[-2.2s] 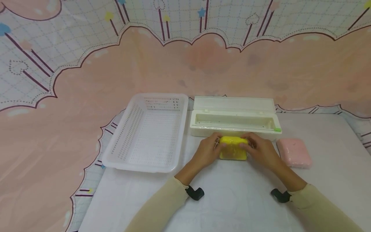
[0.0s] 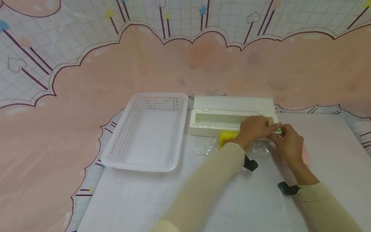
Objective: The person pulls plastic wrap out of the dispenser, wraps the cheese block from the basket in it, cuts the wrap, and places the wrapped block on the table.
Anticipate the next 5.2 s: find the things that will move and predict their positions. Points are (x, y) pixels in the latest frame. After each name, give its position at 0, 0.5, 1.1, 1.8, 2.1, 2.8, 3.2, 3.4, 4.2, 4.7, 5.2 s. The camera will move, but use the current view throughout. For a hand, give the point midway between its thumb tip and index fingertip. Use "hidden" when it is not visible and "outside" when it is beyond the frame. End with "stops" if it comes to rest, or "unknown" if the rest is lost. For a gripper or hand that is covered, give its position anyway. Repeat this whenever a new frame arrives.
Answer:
green sliding cutter: (278, 130) hidden hidden hidden hidden hidden hidden (230, 125) hidden hidden hidden
left hand: (269, 129) (266, 127) (259, 126) (240, 123) (233, 123) (236, 124) (229, 122) (220, 120) (196, 121) (191, 121) (191, 121)

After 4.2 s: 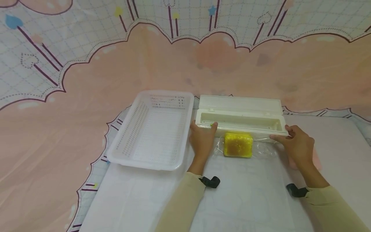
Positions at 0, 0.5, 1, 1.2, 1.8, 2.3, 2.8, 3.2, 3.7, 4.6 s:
yellow cheese block in clear plastic wrap: (238, 145) (238, 145) (238, 145) (238, 145) (239, 146) (237, 165) (238, 170) (235, 169) stops
left hand: (201, 121) (196, 121) (196, 121) (214, 126) (227, 150) (227, 169) (226, 169) (222, 169) (223, 172) (221, 180)
right hand: (273, 132) (274, 132) (279, 128) (278, 127) (241, 150) (238, 168) (235, 168) (237, 165) (234, 165) (239, 182)

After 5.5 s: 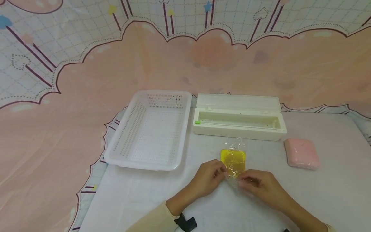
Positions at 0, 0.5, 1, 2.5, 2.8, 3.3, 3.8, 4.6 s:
left hand: (223, 174) (224, 171) (223, 174) (227, 177) (227, 177) (227, 177) (226, 170) (223, 162)
right hand: (234, 184) (233, 178) (233, 172) (236, 176) (240, 173) (245, 170) (248, 170) (249, 170)

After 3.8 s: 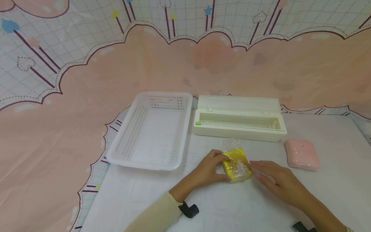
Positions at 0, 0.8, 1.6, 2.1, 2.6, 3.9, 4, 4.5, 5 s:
left hand: (227, 170) (223, 162) (223, 168) (221, 167) (225, 163) (226, 179) (227, 178) (231, 167) (228, 158)
right hand: (248, 170) (249, 170) (249, 170) (249, 169) (249, 170) (236, 178) (235, 179) (233, 172) (231, 167)

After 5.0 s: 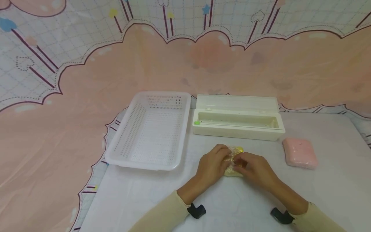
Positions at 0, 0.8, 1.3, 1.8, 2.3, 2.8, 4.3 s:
yellow cheese block in clear plastic wrap: (233, 161) (232, 163) (232, 173) (233, 180) (242, 167) (264, 153) (269, 151)
left hand: (226, 158) (224, 169) (225, 170) (224, 166) (231, 159) (252, 155) (257, 152)
right hand: (229, 166) (232, 172) (232, 173) (236, 165) (246, 159) (269, 155) (271, 151)

